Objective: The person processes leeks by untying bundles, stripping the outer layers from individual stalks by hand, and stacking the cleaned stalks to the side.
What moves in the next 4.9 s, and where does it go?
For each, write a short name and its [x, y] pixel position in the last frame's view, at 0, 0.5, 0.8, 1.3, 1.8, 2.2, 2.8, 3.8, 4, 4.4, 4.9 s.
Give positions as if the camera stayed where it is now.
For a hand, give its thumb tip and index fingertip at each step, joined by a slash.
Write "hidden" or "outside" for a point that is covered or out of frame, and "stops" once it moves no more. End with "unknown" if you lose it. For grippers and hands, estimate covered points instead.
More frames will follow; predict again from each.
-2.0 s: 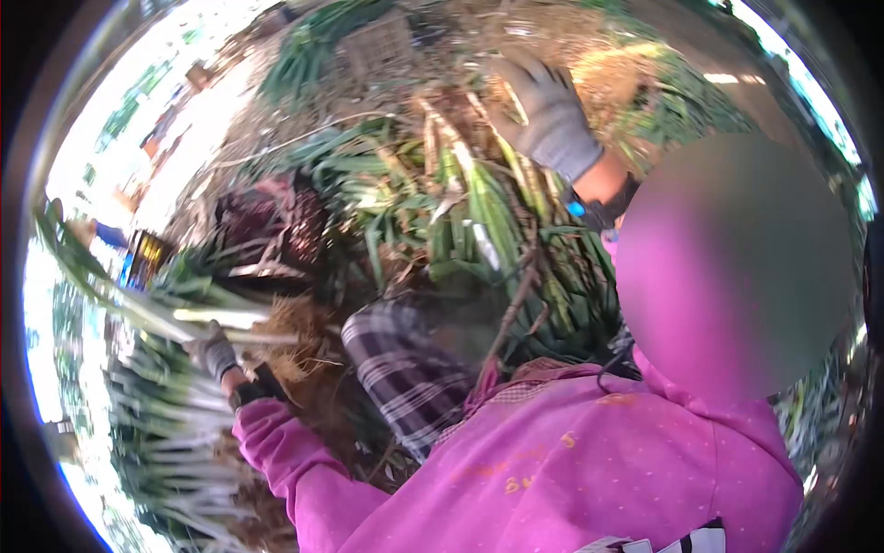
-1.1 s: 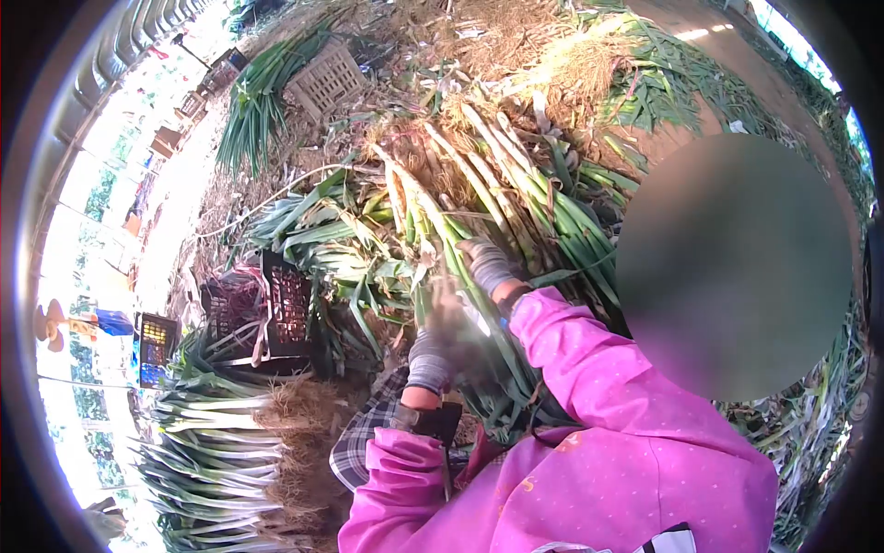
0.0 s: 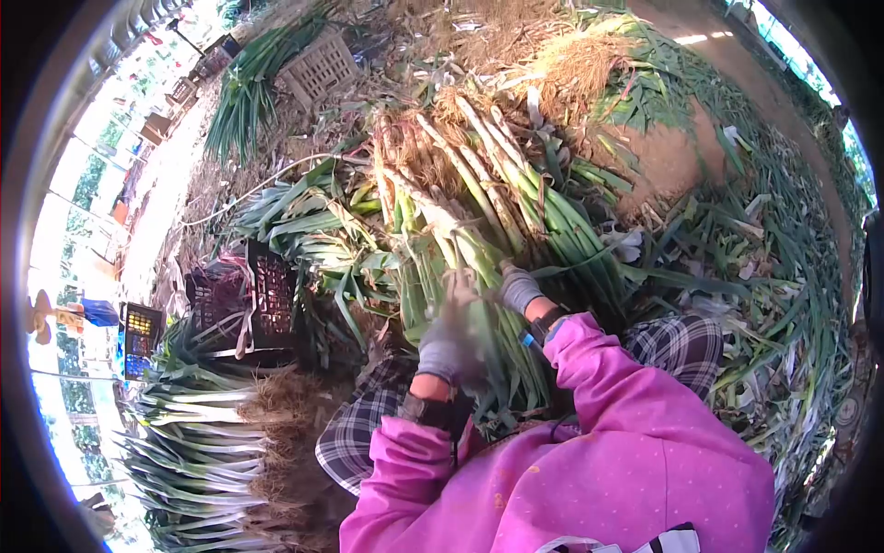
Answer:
pair of leeks: [470, 249] [475, 240] [474, 244] [470, 242] [588, 231] [647, 239] [551, 272] [530, 284] [527, 283] [535, 285] [554, 286]
left hand: [469, 331]/[466, 310] [472, 325]/[452, 297] [463, 302]/[446, 276] [418, 241]/[411, 219] [512, 378]/[500, 348] [517, 417]/[503, 383] [515, 412]/[488, 385] [517, 370]/[505, 343] [503, 312]/[498, 284] [505, 331]/[499, 302] [539, 370]/[525, 337]
right hand: [488, 293]/[502, 268] [502, 296]/[513, 269] [500, 305]/[513, 279] [495, 298]/[515, 282] [588, 276]/[579, 278] [626, 279]/[629, 272] [552, 323]/[554, 312] [527, 338]/[535, 326] [523, 340]/[531, 325] [533, 334]/[542, 319] [551, 336]/[564, 314]

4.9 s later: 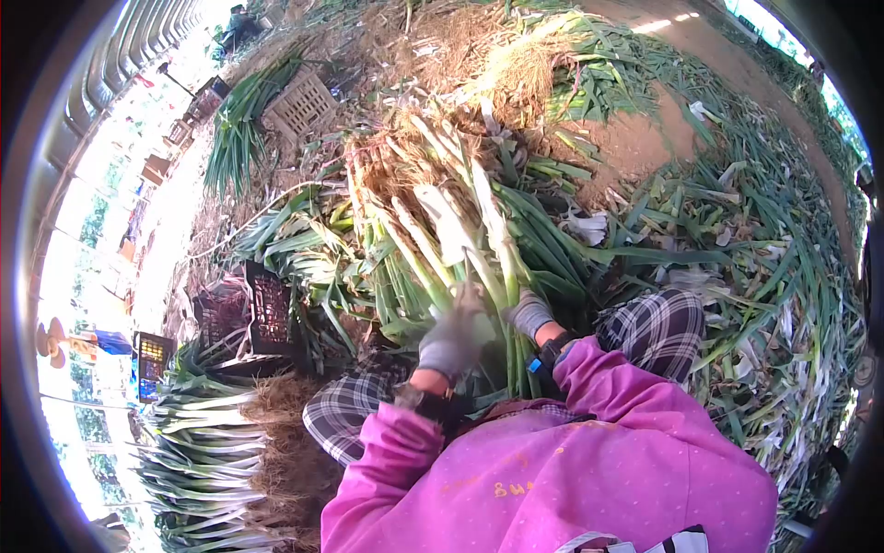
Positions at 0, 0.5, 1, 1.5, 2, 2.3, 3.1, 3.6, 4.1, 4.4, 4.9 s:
pair of leeks: [503, 268] [499, 250] [504, 255] [519, 267] [520, 245] [525, 253] [564, 264] [523, 273] [535, 260] [550, 256] [534, 254]
leek outer leaves: hidden hidden hidden hidden hidden [339, 223] [348, 187] [389, 194] [404, 176] [395, 153] [279, 139]
left hand: [482, 339]/[466, 310] [474, 300]/[466, 270] [482, 303]/[481, 278] [503, 381]/[499, 334] [397, 167]/[331, 138] [274, 138]/[271, 141] [343, 161]/[341, 155] [381, 155]/[400, 140] [380, 97]/[442, 83] [439, 95]/[444, 71] [186, 107]/[196, 110]
right hand: [502, 313]/[515, 293] [502, 312]/[514, 294] [502, 310]/[515, 297] [515, 309]/[525, 288] [537, 335]/[536, 293] [545, 342]/[543, 310] [548, 355]/[543, 324] [533, 373]/[522, 347] [547, 371]/[527, 351] [552, 370]/[532, 350] [552, 364]/[532, 348]

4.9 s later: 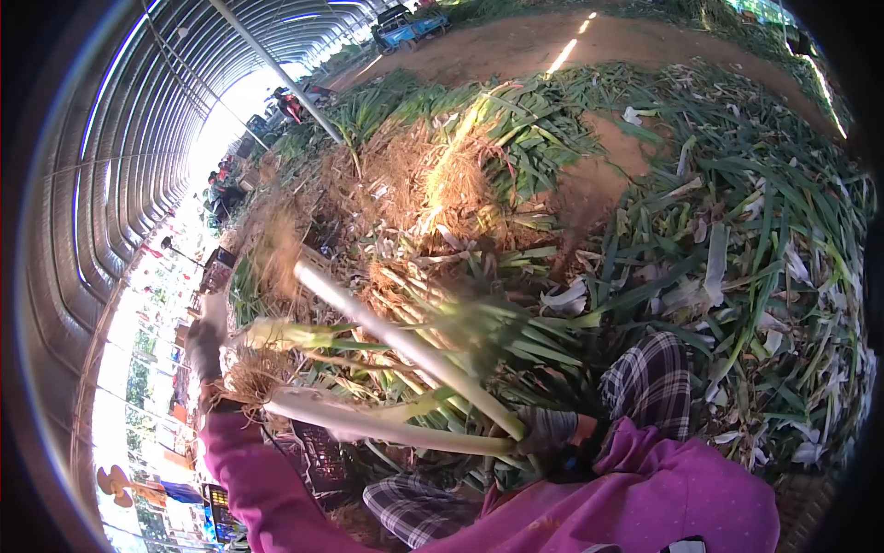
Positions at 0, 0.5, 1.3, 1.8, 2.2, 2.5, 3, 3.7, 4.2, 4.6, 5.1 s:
pair of leeks: [435, 394] [447, 387] [481, 376] [274, 492] [188, 534] [262, 539] hidden hidden hidden hidden hidden
bunch of leeks: hidden hidden hidden hidden [424, 407] [424, 407] [424, 407] [422, 398] [420, 393] [431, 412] [447, 411]
leek outer leaves: [276, 335] [348, 433] [570, 153] hidden hidden hidden hidden hidden hidden hidden hidden
left hand: [201, 324]/[208, 325] [341, 396]/[335, 363] [432, 378]/[476, 314] [201, 491]/[189, 466] outside [324, 498]/[314, 492] [462, 478]/[440, 461] [418, 433]/[399, 421] [383, 399]/[381, 382] [430, 478]/[421, 470] [480, 495]/[464, 480]
right hand: [520, 453]/[500, 445] [514, 445]/[494, 434] [518, 430]/[504, 409] [396, 482]/[356, 428] [400, 409]/[390, 374] [470, 388]/[468, 380] [484, 416]/[482, 413] [447, 421]/[449, 413] [448, 425]/[451, 413] [454, 448]/[462, 437] [498, 419]/[497, 413]

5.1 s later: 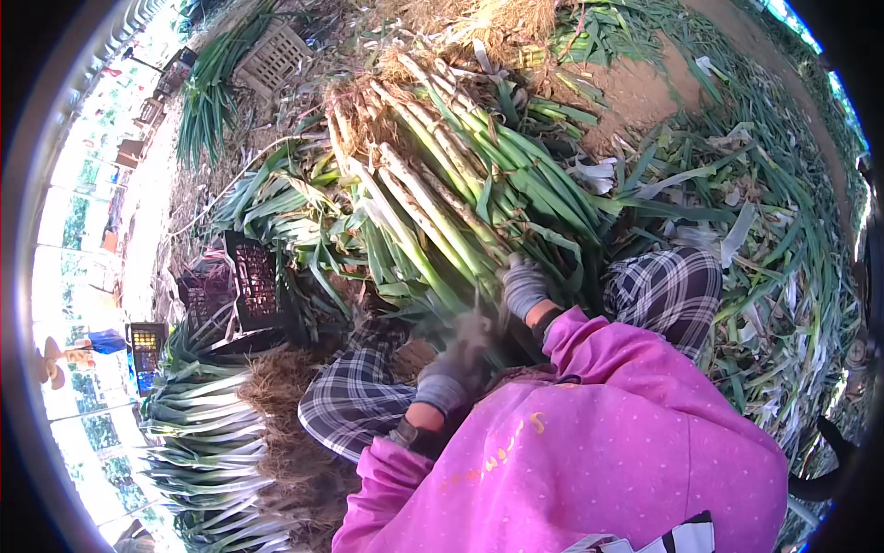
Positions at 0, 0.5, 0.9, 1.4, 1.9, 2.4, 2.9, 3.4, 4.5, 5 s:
bunch of leeks: [442, 249] [440, 237] [440, 237] [431, 252] [450, 256] [465, 247] [468, 250] [473, 238] [533, 196] [491, 200]
left hand: [478, 375]/[458, 349] [460, 322]/[437, 291] [409, 229]/[408, 200] [429, 305]/[404, 286] [491, 375]/[475, 339] [501, 352]/[488, 313] [491, 357]/[493, 334] [455, 255]/[451, 230] [483, 367]/[458, 330] [494, 338]/[484, 300]
right hand: [504, 277]/[503, 268] [490, 289]/[487, 276] [487, 289]/[487, 270] [465, 302]/[476, 281] [502, 276]/[504, 267] [509, 282]/[516, 255] [501, 286]/[512, 261] [497, 285]/[511, 261] [535, 235]/[551, 217] [495, 231]/[507, 220]

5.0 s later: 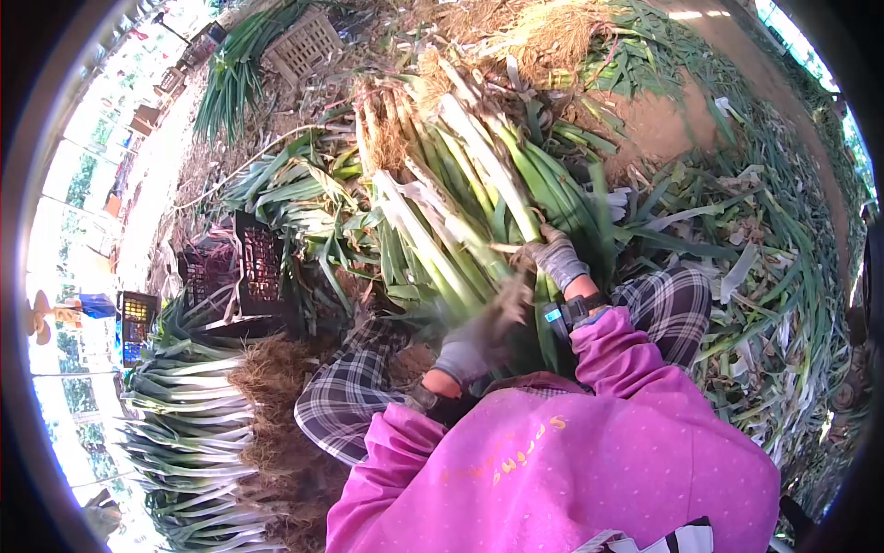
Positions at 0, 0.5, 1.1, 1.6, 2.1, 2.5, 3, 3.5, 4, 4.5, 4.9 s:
bunch of leeks: [517, 214] [483, 241] [489, 250] [482, 240] [466, 242] [463, 244] [455, 238] [449, 216] [511, 255] [591, 281] [646, 229]
handful of leek outer leaves: hidden hidden hidden hidden hidden hidden hidden hidden hidden [483, 207] outside
left hand: [508, 348]/[501, 311] [484, 332]/[470, 302] [483, 332]/[470, 306] [450, 284]/[450, 261] [436, 240]/[433, 219] [462, 309]/[445, 279] [452, 273]/[434, 262] [479, 241]/[438, 224] [527, 260]/[513, 228] [580, 241]/[587, 188] outside
right hand: [517, 245]/[528, 236] [497, 283]/[501, 282] [497, 277]/[502, 266] [494, 267]/[507, 254] [485, 276]/[497, 263] [491, 279]/[500, 259] [483, 283]/[493, 260] [496, 291]/[502, 260] [543, 310]/[520, 268] [595, 314]/[551, 274] [655, 201]/[609, 168]

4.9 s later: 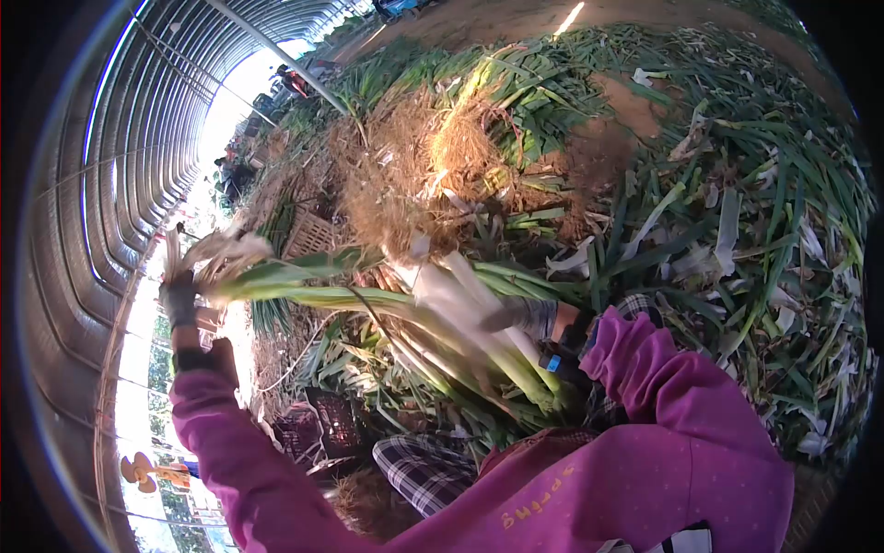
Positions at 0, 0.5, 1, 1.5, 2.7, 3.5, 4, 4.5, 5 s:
bunch of leeks: [481, 321] [488, 295] [482, 330] [395, 397] [272, 442] [225, 535] [270, 521] [288, 494] [288, 494]
handful of leek outer leaves: [262, 276] [583, 82] [685, 211] hidden hidden hidden hidden hidden hidden
unpeeled leek: hidden hidden hidden hidden hidden [385, 420] [385, 420] [474, 381] [466, 381]
left hand: [192, 281]/[192, 274] [459, 172]/[451, 82] [200, 245]/[201, 237] [312, 347]/[324, 322] [167, 457]/[165, 435] outside [320, 504]/[315, 505] [454, 436]/[431, 431] [481, 477]/[463, 457]
right hand: [455, 308]/[440, 296] [481, 291]/[471, 287] [452, 316]/[444, 298] [432, 407]/[415, 378] [605, 207]/[616, 196] [479, 351]/[477, 342] [439, 363]/[445, 351] [509, 392]/[511, 390] [486, 408]/[496, 385]

